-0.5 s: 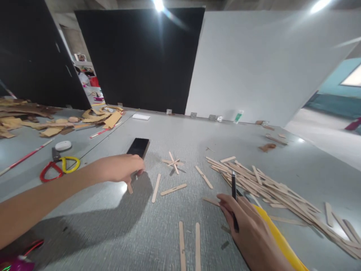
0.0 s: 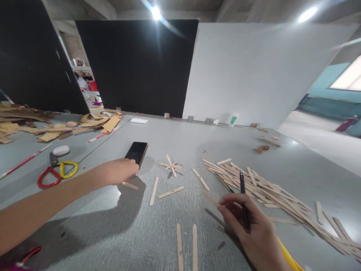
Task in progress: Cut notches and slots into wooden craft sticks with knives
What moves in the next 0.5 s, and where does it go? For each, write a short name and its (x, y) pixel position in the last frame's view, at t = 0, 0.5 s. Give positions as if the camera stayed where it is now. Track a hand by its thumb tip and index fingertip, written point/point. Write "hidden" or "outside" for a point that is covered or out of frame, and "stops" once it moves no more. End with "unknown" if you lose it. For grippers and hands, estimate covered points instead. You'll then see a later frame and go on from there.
wooden craft stick: (129, 185) (143, 196)
slotted wooden craft stick: (214, 202) (212, 229)
left hand: (123, 177)/(124, 182) (135, 188)/(137, 194)
right hand: (221, 205)/(223, 203) (226, 209)/(218, 209)

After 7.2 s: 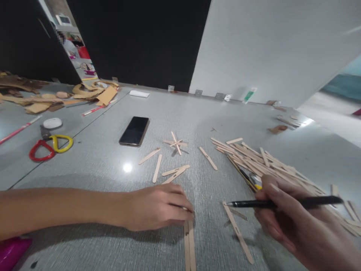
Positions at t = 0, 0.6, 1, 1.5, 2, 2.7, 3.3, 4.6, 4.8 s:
black pen: (284, 202) (278, 225) (274, 241) (238, 243) (210, 249) (228, 254) (255, 242) (247, 243) (247, 242)
left hand: (187, 223)/(193, 222) outside/(197, 224) outside/(197, 253) outside/(197, 252) outside/(200, 253) (177, 270)/(200, 253) (179, 270)/(200, 250) outside/(199, 250) outside/(197, 251)
right hand: (263, 179)/(255, 199) (230, 194)/(221, 209) (212, 204)/(220, 236) (206, 230)/(207, 242) (198, 263)/(191, 236) (202, 247)/(201, 239) (199, 224)/(208, 245) (190, 216)/(214, 243) (191, 216)/(215, 244)

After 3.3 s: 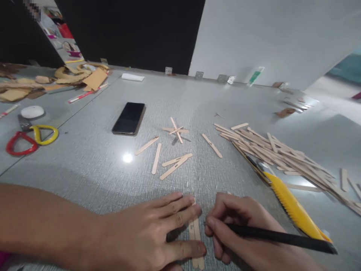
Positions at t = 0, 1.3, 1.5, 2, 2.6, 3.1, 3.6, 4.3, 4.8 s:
black pen: (271, 236) (263, 237) (263, 237) (263, 239) (263, 239) (264, 244) (261, 235) (262, 239) (264, 244)
right hand: (205, 217)/(215, 238) (195, 209)/(223, 237) (196, 209)/(224, 237) (197, 208)/(227, 235) (198, 208)/(226, 235) (197, 210)/(225, 238) (197, 208)/(226, 232) (197, 209)/(226, 236) (198, 209)/(223, 236)

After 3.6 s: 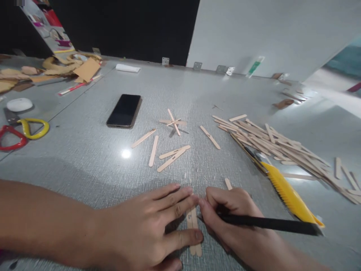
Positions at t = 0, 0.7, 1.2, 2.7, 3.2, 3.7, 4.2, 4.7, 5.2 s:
black pen: (259, 222) (261, 226) (263, 230) (263, 232) (263, 231) (268, 230) (264, 232) stops
right hand: (196, 198)/(225, 221) (196, 199)/(224, 224) (197, 199)/(221, 224) (195, 204)/(217, 231) (195, 204)/(219, 232) (198, 204)/(222, 231) (199, 203)/(222, 231) (199, 201)/(225, 229) (197, 201)/(224, 226)

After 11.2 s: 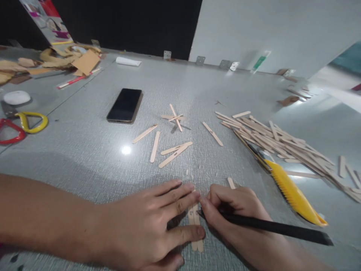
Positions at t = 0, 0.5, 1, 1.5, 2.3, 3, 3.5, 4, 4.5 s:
black pen: (265, 225) (267, 228) (267, 228) (270, 231) (265, 224) (265, 224) (275, 228) (271, 227) (275, 231)
right hand: (199, 196)/(227, 220) (200, 195)/(229, 221) (200, 195)/(228, 220) (203, 196)/(229, 221) (198, 196)/(226, 221) (200, 199)/(230, 222) (206, 195)/(231, 224) stops

